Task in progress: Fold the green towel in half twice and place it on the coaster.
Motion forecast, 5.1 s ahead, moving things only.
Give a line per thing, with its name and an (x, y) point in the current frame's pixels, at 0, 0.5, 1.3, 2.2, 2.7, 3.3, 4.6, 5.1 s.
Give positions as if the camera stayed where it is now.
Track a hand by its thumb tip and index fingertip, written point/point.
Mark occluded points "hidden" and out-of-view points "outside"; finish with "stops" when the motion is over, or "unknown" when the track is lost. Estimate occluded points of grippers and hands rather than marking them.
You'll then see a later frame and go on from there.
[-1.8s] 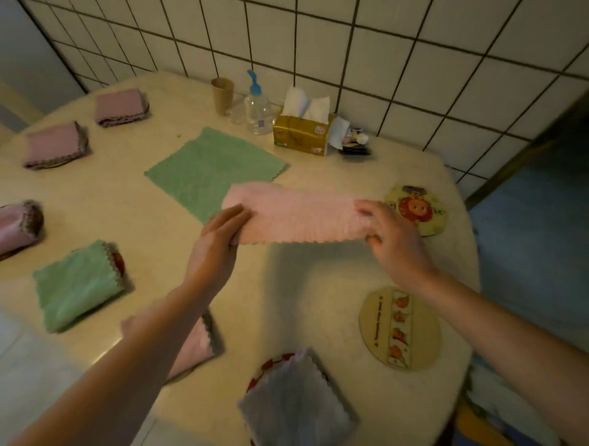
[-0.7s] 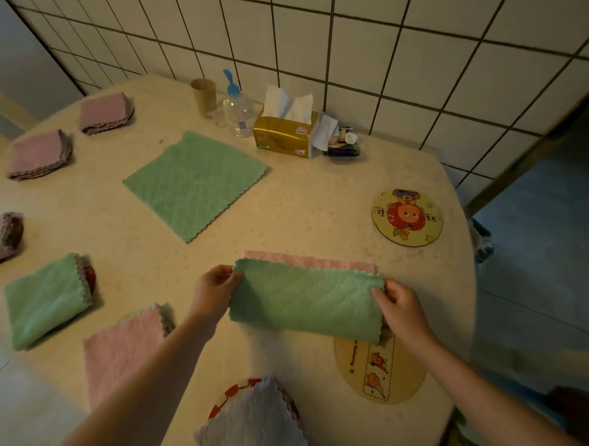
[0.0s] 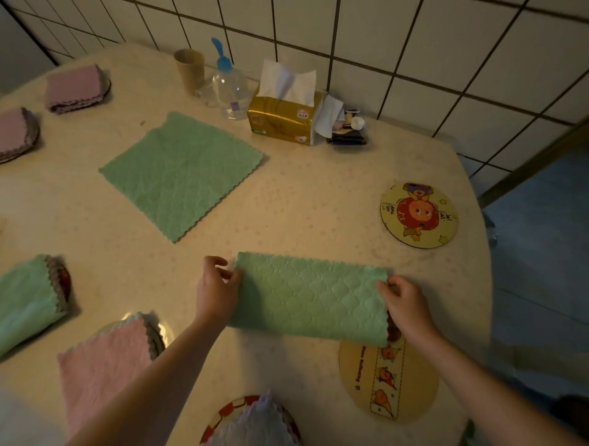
green and pink reversible towel: (311, 298) (307, 296) (304, 323) (288, 332) (271, 311) (271, 312) (385, 372) (384, 372)
left hand: (237, 267)/(226, 263) (294, 376)/(302, 336) (279, 366)/(276, 315) (277, 373)/(292, 352) (251, 316)/(259, 331) (232, 330)/(215, 312) (356, 398)/(339, 396) (339, 357)/(335, 352)
right hand: (376, 281)/(377, 290) (394, 374)/(356, 338) (354, 393)/(337, 385) (344, 348)/(318, 333) (299, 291)/(308, 300) (308, 302)/(332, 299) (403, 337)/(408, 332) (421, 369)/(423, 369)

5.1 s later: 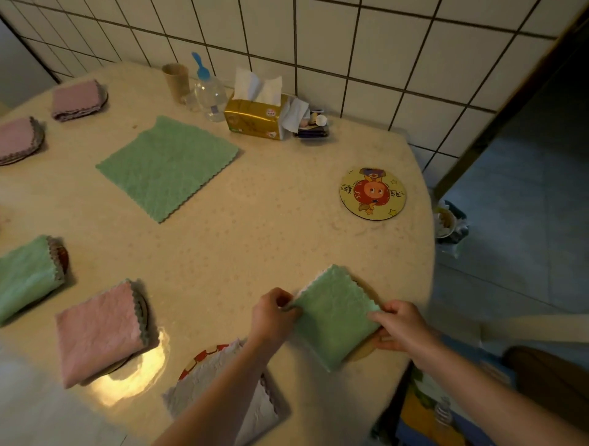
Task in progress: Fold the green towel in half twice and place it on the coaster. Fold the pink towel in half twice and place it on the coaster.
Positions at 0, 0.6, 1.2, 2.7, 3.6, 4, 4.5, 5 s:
pink and green reversible towel: (167, 166) (167, 166) (167, 166) (171, 148) (240, 248) (235, 265) (243, 244) (252, 244)
left hand: (298, 307)/(294, 303) (287, 297)/(282, 290) (176, 242)/(181, 233) (111, 156)/(126, 150) (169, 279)/(189, 262) (152, 298)/(172, 284) (182, 223)/(177, 230) (192, 213)/(193, 218)
right hand: (368, 315)/(371, 316) (373, 323)/(385, 323) (267, 245)/(270, 236) (166, 153)/(167, 152) (274, 311)/(268, 291) (283, 323)/(274, 311) (295, 224)/(291, 225) (300, 216)/(304, 221)

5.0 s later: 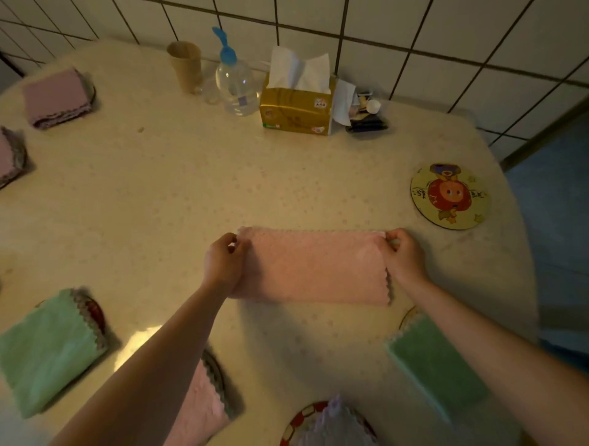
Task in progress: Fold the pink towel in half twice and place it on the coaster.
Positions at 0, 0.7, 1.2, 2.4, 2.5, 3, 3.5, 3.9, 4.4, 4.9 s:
pink and green reversible towel: (311, 266) (309, 267) (308, 269) (305, 325) (304, 321) (277, 296) (272, 293) (270, 296) (274, 300) (285, 295)
left hand: (244, 241)/(244, 247) (290, 328)/(287, 293) (272, 332)/(265, 293) (308, 374)/(311, 337) (301, 363)/(305, 330) (257, 318)/(263, 324) (248, 306)/(257, 318) (235, 300)/(227, 302) (239, 284)/(231, 275) (265, 290)/(271, 284)
right hand: (378, 235)/(382, 241) (375, 332)/(338, 298) (383, 327)/(360, 301) (378, 322)/(330, 320) (371, 326)/(330, 320) (303, 267)/(317, 275) (291, 251)/(300, 265) (282, 266)/(304, 260) (300, 294)/(327, 299) (306, 290)/(313, 294)

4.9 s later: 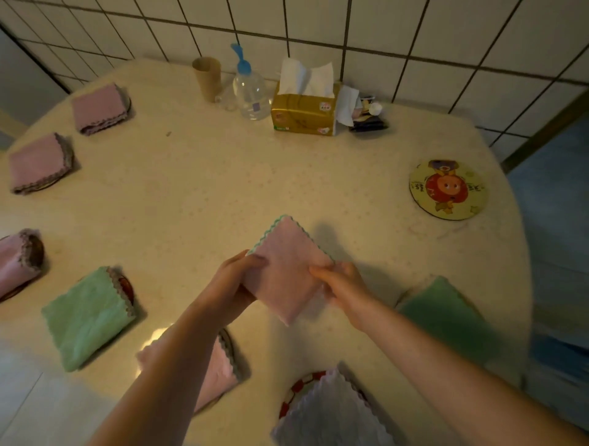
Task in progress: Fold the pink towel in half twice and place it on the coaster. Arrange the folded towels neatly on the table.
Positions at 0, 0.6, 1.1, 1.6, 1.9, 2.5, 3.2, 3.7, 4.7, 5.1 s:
green and pink reversible towel: (448, 322) (448, 322) (448, 322) (448, 322) (448, 322) (444, 338) (447, 327) (438, 328) (444, 321) (444, 321)
pink and green reversible towel: (287, 269) (449, 235) (453, 191) (449, 193) (455, 192) (447, 191) stops
folded gray towel: (331, 412) hidden hidden hidden hidden hidden hidden hidden (332, 442) (331, 440)
left hand: (269, 263)/(276, 260) (415, 239)/(408, 236) (423, 181)/(418, 177) (405, 196)/(396, 188) (435, 277)/(419, 269) (443, 312)/(424, 302) (437, 311)/(429, 304) (418, 315)/(402, 311) (204, 366)/(194, 358) (183, 385)/(141, 390)
right hand: (307, 267)/(315, 273) (479, 217)/(469, 209) (482, 189)/(485, 181) (486, 190)/(500, 187) (490, 200)/(485, 196) (470, 188)/(477, 182) (465, 182)/(469, 179) (481, 181)/(497, 180) (338, 388)/(345, 375) (333, 410)/(359, 393)

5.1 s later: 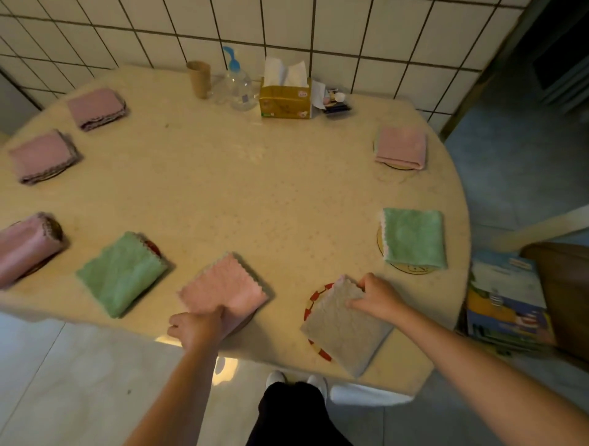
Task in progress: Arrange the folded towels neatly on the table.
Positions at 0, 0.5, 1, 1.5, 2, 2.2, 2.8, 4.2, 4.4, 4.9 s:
folded gray towel: (347, 326) (346, 326) (340, 324) (344, 321) (346, 322) (350, 311) stops
folded green towel: (121, 273) (121, 273) (121, 273) (121, 273) (121, 273) (121, 273) (121, 273) (82, 258) (94, 266) (101, 265)
folded mauve towel: (28, 247) (28, 247) (28, 247) (28, 247) (28, 247) (28, 247) (28, 247) (23, 235) (31, 250) (22, 247)
left hand: (222, 309)/(183, 322) (219, 304)/(210, 312) (215, 297)/(214, 288) (209, 283)/(211, 294) (195, 285)/(189, 298) (165, 293)/(159, 297) (21, 277)/(18, 280) outside/(6, 224) (5, 238)/(8, 233) outside
right hand: (345, 304)/(362, 291) (345, 312)/(355, 303) (349, 324)/(347, 313) (355, 322)/(354, 314) (364, 328)/(376, 320) (372, 298)/(377, 295) (151, 264)/(158, 256) (101, 252)/(110, 250) (112, 266)/(125, 254) (119, 265)/(142, 258)

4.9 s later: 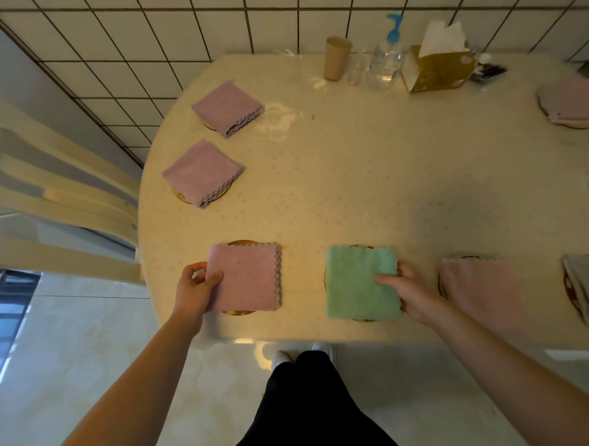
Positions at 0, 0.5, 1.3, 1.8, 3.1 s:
folded green towel: (363, 281) (364, 282) (308, 267) hidden hidden
folded mauve towel: (244, 277) (242, 278) (237, 264) hidden hidden
left hand: (219, 271)/(209, 266) (205, 271)/(195, 256) (174, 135)/(174, 132) (209, 116)/(209, 118) (215, 107)/(218, 101)
right hand: (373, 278)/(378, 266) (388, 269)/(386, 252) (223, 154)/(229, 149) (209, 160)/(224, 155) (202, 164)/(204, 162)

